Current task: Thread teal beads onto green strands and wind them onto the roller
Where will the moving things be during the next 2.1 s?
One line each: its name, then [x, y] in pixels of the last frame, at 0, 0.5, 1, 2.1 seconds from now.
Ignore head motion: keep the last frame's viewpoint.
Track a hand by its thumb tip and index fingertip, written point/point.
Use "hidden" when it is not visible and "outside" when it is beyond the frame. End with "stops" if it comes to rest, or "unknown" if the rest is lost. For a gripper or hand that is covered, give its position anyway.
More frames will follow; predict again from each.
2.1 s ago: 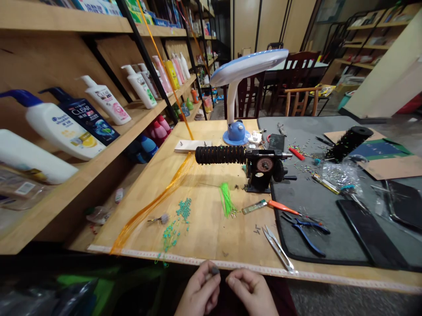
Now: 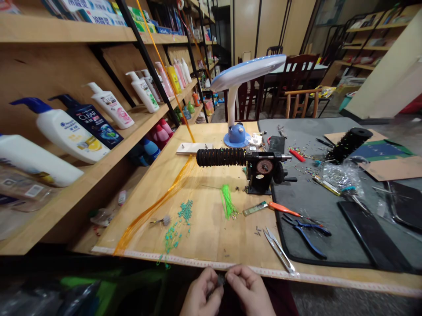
grey round-headed needle tool: [220, 281] [219, 280] [217, 277] [202, 240]
left hand: [225, 282]/[216, 292] [228, 280]/[219, 291] [227, 280]/[224, 283] [209, 238]/[212, 239]
right hand: [227, 274]/[227, 281] [230, 269]/[229, 277] [231, 268]/[230, 276] [230, 282]/[236, 290]

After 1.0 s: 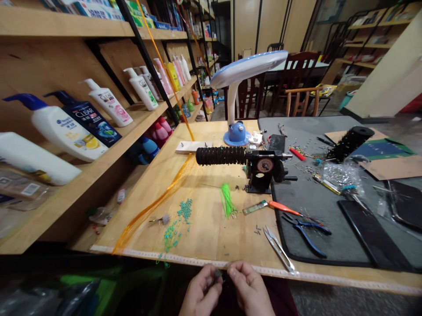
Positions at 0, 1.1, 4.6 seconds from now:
grey round-headed needle tool: [217, 276] [202, 239] [264, 218]
left hand: [226, 279]/[224, 282] [209, 237]/[212, 238] [241, 190]/[245, 190]
right hand: [231, 267]/[230, 275] [229, 281]/[236, 288] unknown

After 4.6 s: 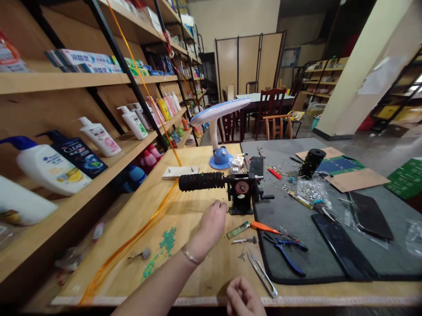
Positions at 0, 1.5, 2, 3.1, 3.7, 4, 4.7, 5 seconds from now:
left hand: [223, 212]/[228, 211] [197, 282]/[198, 280] stops

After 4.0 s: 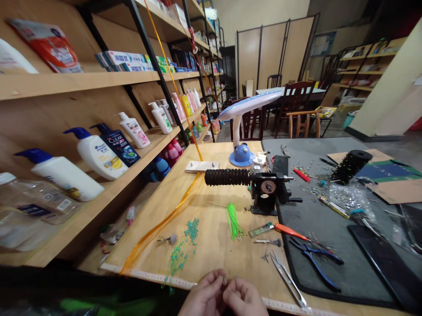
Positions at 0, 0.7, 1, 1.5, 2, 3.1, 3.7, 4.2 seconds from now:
left hand: [222, 275]/[222, 273] [221, 275]/[222, 273] [222, 278]/[221, 273] [224, 282]/[224, 273] [224, 281]/[223, 276] [226, 283]/[224, 281] [212, 266]/[210, 272] [208, 270]/[203, 278]
right hand: [222, 292]/[227, 300] [223, 288]/[229, 297] [222, 283]/[229, 296] [229, 279]/[231, 294] [224, 282]/[231, 294] [228, 279]/[228, 291] [219, 280]/[226, 291] [230, 264]/[231, 271]

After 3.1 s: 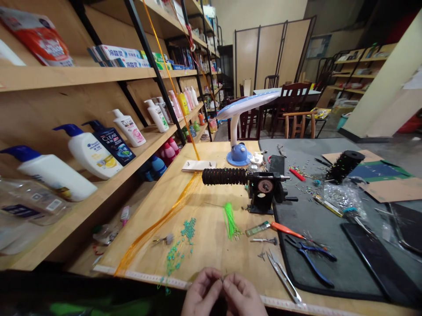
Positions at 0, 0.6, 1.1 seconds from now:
left hand: [223, 281]/[221, 280] [210, 265]/[207, 272] [205, 269]/[199, 277]
right hand: [225, 278]/[225, 290] [216, 279]/[222, 290] [227, 263]/[228, 270]

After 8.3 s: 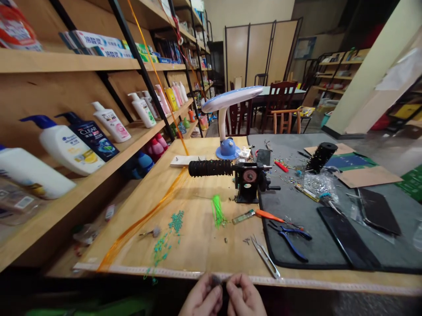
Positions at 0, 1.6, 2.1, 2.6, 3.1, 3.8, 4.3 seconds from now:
grey round-headed needle tool: [215, 281] hidden [214, 288] [210, 287] [208, 285] [206, 292] [201, 274]
right hand: [230, 280]/[228, 291] [219, 287]/[221, 302] [224, 279]/[223, 291] [228, 277]/[228, 288] [228, 277]/[229, 289] [225, 280]/[226, 292] [222, 301]/[227, 308]

